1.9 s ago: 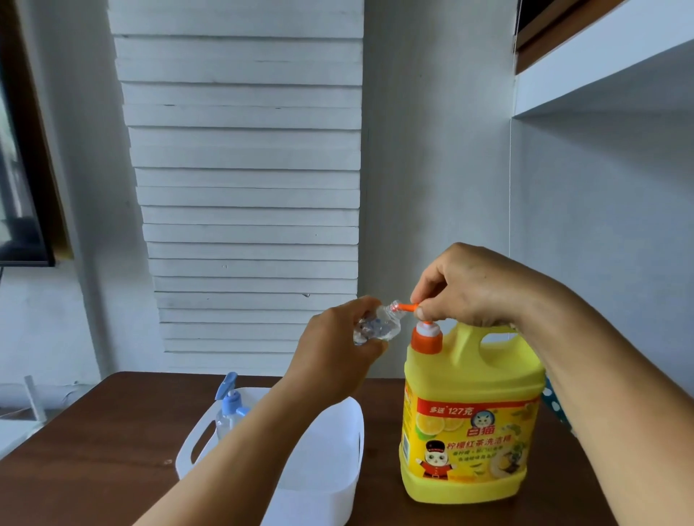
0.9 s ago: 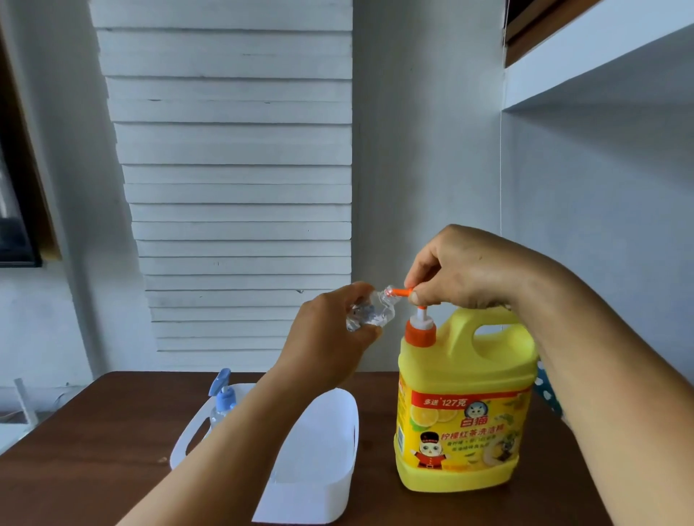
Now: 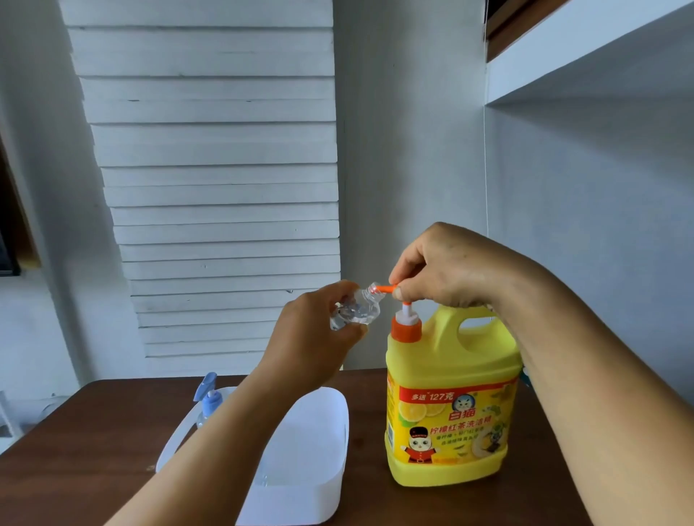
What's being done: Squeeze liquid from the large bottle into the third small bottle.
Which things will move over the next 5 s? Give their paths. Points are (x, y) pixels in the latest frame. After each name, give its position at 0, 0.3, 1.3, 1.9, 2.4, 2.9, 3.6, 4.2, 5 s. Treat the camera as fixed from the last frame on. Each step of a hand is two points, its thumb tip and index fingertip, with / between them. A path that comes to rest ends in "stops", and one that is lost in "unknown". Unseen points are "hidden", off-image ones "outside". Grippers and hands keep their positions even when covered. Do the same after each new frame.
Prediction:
right hand: (389, 293)/(384, 289) (389, 299)/(383, 297) (389, 293)/(383, 290) (387, 299)/(381, 295) (387, 305)/(380, 301) (388, 307)/(381, 302) (389, 294)/(383, 293) (388, 307)/(381, 302) (387, 296)/(385, 293)

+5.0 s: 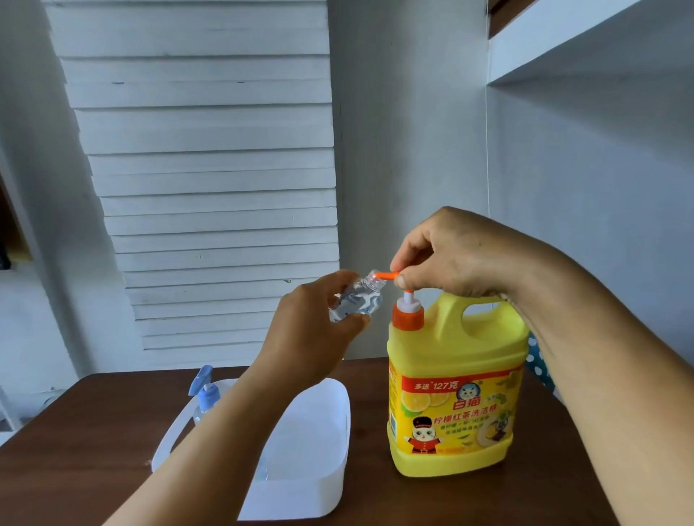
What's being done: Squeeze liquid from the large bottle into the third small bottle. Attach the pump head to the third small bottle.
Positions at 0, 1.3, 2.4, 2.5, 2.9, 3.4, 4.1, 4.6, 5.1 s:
small clear patterned bottle: (357, 298) (356, 306) (365, 318) (360, 323) (329, 350) (228, 435) outside outside outside
blue pump head with tube: outside outside outside outside outside outside outside (192, 525) (177, 525)
left hand: (368, 311)/(373, 284) (367, 320)/(371, 294) (375, 322)/(369, 293) (373, 329)/(361, 300) (342, 358)/(327, 330) (244, 441)/(229, 402) outside/(170, 510) outside/(181, 514) outside/(207, 510)
right hand: (389, 283)/(386, 279) (387, 292)/(382, 288) (391, 278)/(384, 275) (392, 277)/(384, 278) (379, 276)/(380, 275) (253, 438)/(244, 431) outside (220, 453)/(233, 459) (181, 486)/(239, 468)

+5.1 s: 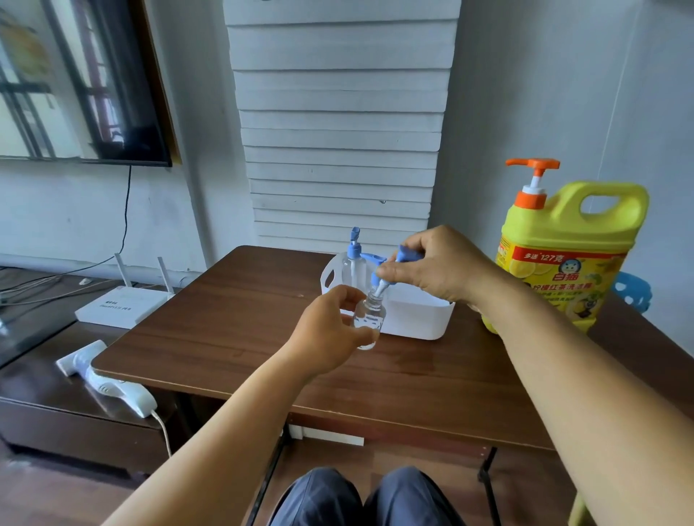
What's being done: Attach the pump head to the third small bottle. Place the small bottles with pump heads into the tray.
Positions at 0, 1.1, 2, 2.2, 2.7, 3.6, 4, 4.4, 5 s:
small clear patterned bottle: (368, 322) (395, 291) (400, 291) (402, 291) (402, 290) (403, 285) (407, 274) (413, 259) (397, 269)
blue pump head with tube: (395, 266) (402, 244) (407, 245) (411, 245) (406, 245) (413, 243) (424, 235) (427, 224) (407, 241)
left hand: (376, 330)/(371, 301) (404, 298)/(398, 267) (409, 295)/(405, 265) (410, 295)/(406, 265) (410, 294)/(409, 269) (417, 294)/(397, 269) (395, 249)/(383, 244) (349, 252)/(343, 228) (356, 242)/(356, 247)
right hand: (371, 270)/(397, 277) (385, 260)/(386, 254) (402, 250)/(393, 253) (395, 252)/(388, 259) (396, 256)/(390, 253) (387, 254)/(393, 240) (406, 239)/(415, 219) (416, 227)/(413, 206) (398, 245)/(394, 230)

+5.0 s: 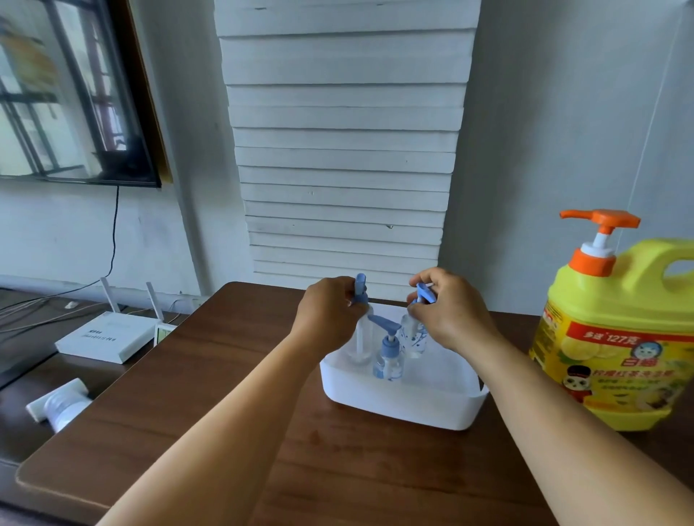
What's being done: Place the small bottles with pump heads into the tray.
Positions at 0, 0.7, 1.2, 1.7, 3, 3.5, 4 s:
blue pump head with tube: (424, 295) (415, 307) (417, 313) (417, 307) (422, 310) stops
short clear bottle with blue pump: (388, 360) (388, 360) (386, 358) (387, 347) (385, 334) stops
left hand: (361, 299)/(362, 304) (352, 289)/(361, 249) (389, 316)/(397, 310) (378, 301)/(385, 294) (356, 305)/(355, 278) (349, 309)/(340, 278) (324, 345)/(345, 338)
right hand: (413, 302)/(409, 283) (408, 313)/(401, 299) (415, 316)/(414, 305) (406, 312)/(409, 295) (424, 311)/(425, 302) (421, 295)/(430, 285) (468, 350)/(487, 317)

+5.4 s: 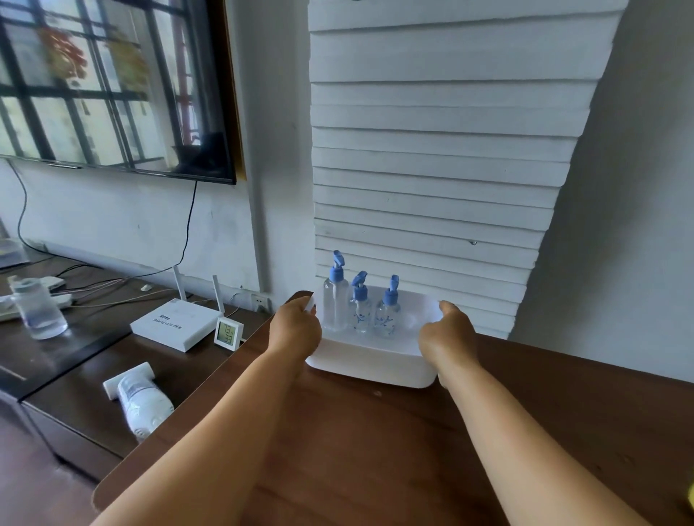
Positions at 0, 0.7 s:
left hand: (302, 316)/(313, 312) (304, 300)/(313, 312)
right hand: (440, 330)/(444, 303) (431, 314)/(445, 295)

